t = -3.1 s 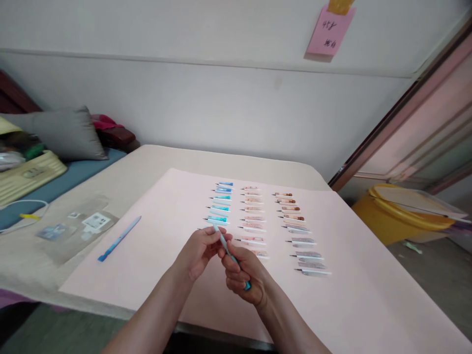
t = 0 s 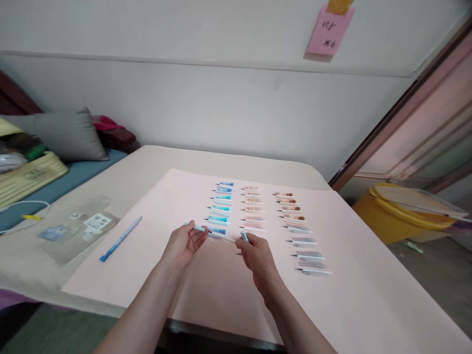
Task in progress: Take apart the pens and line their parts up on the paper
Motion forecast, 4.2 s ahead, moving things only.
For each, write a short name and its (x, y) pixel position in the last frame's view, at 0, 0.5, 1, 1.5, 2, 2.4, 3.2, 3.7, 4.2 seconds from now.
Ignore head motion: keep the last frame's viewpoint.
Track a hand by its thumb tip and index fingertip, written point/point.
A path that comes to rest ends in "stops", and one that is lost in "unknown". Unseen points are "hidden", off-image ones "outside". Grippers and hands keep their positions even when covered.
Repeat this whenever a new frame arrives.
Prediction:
teal patterned pen barrel: (245, 237) (246, 237) (239, 241) (231, 238) hidden hidden hidden hidden (216, 240)
pale teal pen front section: (197, 227) (198, 228) (220, 238) (194, 230) (205, 244) (205, 244) (208, 244) stops
white pen refill: (223, 236) (223, 236) (218, 232) (193, 226) (203, 239) (205, 241) (208, 239) stops
left hand: (197, 222)/(199, 224) (196, 222)/(197, 224) (221, 232)/(220, 232) (195, 226)/(194, 224) (204, 238)/(204, 234) (206, 238)/(207, 235) (209, 236)/(208, 234) (212, 236)/(212, 234) (209, 233)/(210, 232)
right hand: (237, 242)/(243, 248) (238, 241)/(244, 247) (231, 243)/(237, 251) (231, 240)/(229, 246) (219, 245)/(218, 244) (219, 245)/(216, 242) (220, 246)/(216, 244) (221, 246)/(217, 244) (219, 241)/(213, 237)

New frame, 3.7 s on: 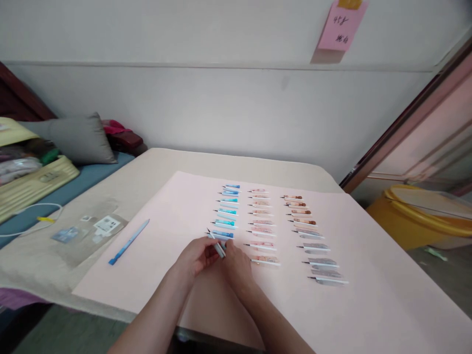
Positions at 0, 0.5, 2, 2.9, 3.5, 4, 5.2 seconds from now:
teal patterned pen barrel: hidden (224, 244) (232, 252) (229, 243) (224, 244) stops
pale teal pen front section: (218, 249) (217, 247) (229, 252) (224, 245) (221, 248) (221, 251) (218, 251)
white pen refill: (217, 244) (216, 243) (228, 248) (223, 242) (222, 247) (222, 249) (217, 249)
blue patterned pen barrel: (120, 254) (120, 254) (120, 254) (120, 254) (120, 254) (120, 254) (142, 252)
pale blue pen front section: (140, 229) (140, 229) (140, 229) (140, 229) (140, 229) (140, 229) (153, 223)
left hand: (220, 241)/(220, 239) (217, 239)/(218, 236) (233, 245)/(229, 241) (225, 235)/(223, 237) (216, 243)/(217, 240) (213, 243)/(214, 242) (157, 229)/(154, 234)
right hand: (229, 251)/(225, 249) (227, 247)/(220, 241) (229, 244)/(225, 238) (230, 245)/(233, 242) (228, 251)/(228, 241) (249, 238)/(246, 234) (251, 243)/(246, 242)

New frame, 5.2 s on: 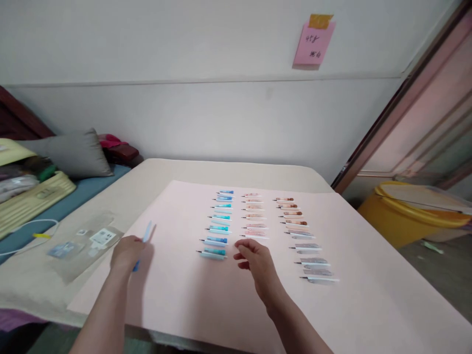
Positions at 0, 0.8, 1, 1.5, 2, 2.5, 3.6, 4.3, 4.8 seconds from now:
blue patterned pen barrel: (137, 263) (223, 228) (223, 228) (223, 228) (216, 223) (217, 221) (231, 267) (233, 261) (233, 262)
pale blue pen front section: (148, 233) (217, 214) (217, 214) (217, 214) (212, 213) (214, 213) (223, 248) stops
left hand: (152, 239)/(149, 244) (191, 231)/(189, 231) (191, 228)/(190, 228) (187, 224)/(188, 228) (175, 216)/(176, 219) (170, 214)/(172, 219) (222, 238)/(226, 243) (225, 239)/(228, 239) (225, 243)/(230, 238)
right hand: (240, 247)/(236, 246) (242, 247)/(241, 245) (243, 247)/(241, 247) (238, 249)/(236, 255) (223, 229)/(222, 226) (220, 222)/(218, 219) (229, 254)/(226, 271) (232, 256)/(230, 271) (231, 255)/(230, 271)

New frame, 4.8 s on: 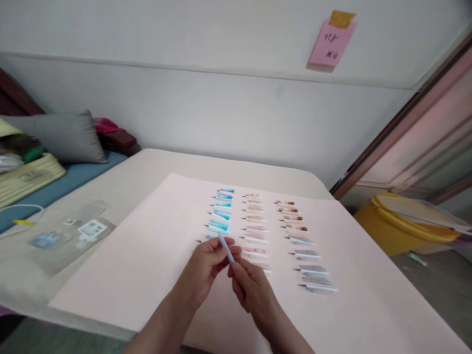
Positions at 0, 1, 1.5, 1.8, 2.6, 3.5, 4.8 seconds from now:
blue patterned pen barrel: (235, 268) (236, 266) (234, 268) (238, 266) (247, 262) (257, 263) (250, 264)
pale blue pen front section: (226, 248) (227, 248) (225, 248) (216, 246) (218, 245) (194, 234) (227, 252)
white pen refill: hidden hidden hidden (227, 261) (231, 257) (228, 253) (227, 247)
left hand: (228, 247)/(233, 241) (227, 245)/(232, 240) (225, 243)/(228, 242) (214, 236)/(214, 240) (223, 242)/(222, 243) (197, 232)/(198, 234) (232, 249)/(231, 253)
right hand: (234, 260)/(232, 278) (234, 261)/(233, 277) (232, 263)/(231, 278) (230, 266)/(229, 281) (237, 258)/(240, 270) (246, 261)/(251, 275) (239, 262)/(242, 274)

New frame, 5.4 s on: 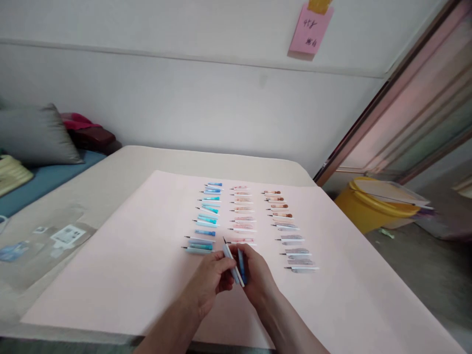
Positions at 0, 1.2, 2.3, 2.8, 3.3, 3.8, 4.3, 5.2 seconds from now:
blue patterned pen barrel: (242, 266) (241, 273) (224, 248) (202, 263) (205, 265) (202, 267) (203, 269) (199, 268)
pale blue pen front section: (231, 265) (233, 270) (211, 245) (196, 269) (198, 271) (200, 274) (202, 276) (195, 277)
white pen refill: (233, 262) (236, 269) (213, 244) (197, 266) (198, 269) (200, 272) (205, 274) (195, 274)
left hand: (237, 261)/(238, 261) (241, 265)/(239, 265) (223, 246)/(221, 248) (173, 237)/(171, 238) (197, 264)/(201, 264) (186, 266)/(196, 263) (191, 269)/(198, 267) (171, 241)/(173, 243)
right hand: (236, 245)/(230, 249) (234, 241)/(221, 245) (223, 253)/(221, 245) (211, 271)/(204, 263) (211, 271)/(199, 262) (223, 274)/(210, 270) (217, 274)/(212, 276) (224, 275)/(219, 278)

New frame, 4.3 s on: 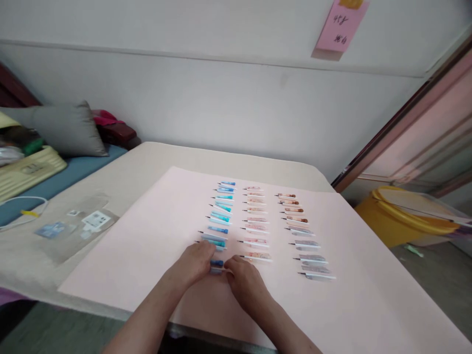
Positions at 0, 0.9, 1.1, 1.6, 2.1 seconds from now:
white pen refill: (218, 268) (209, 267) stops
left hand: (206, 262)/(213, 261) (187, 233)/(189, 236) (191, 244)/(192, 248) (196, 249)/(200, 253) (193, 255)/(198, 258)
right hand: (231, 270)/(225, 271) (238, 272)/(232, 274) (239, 273)/(234, 276) stops

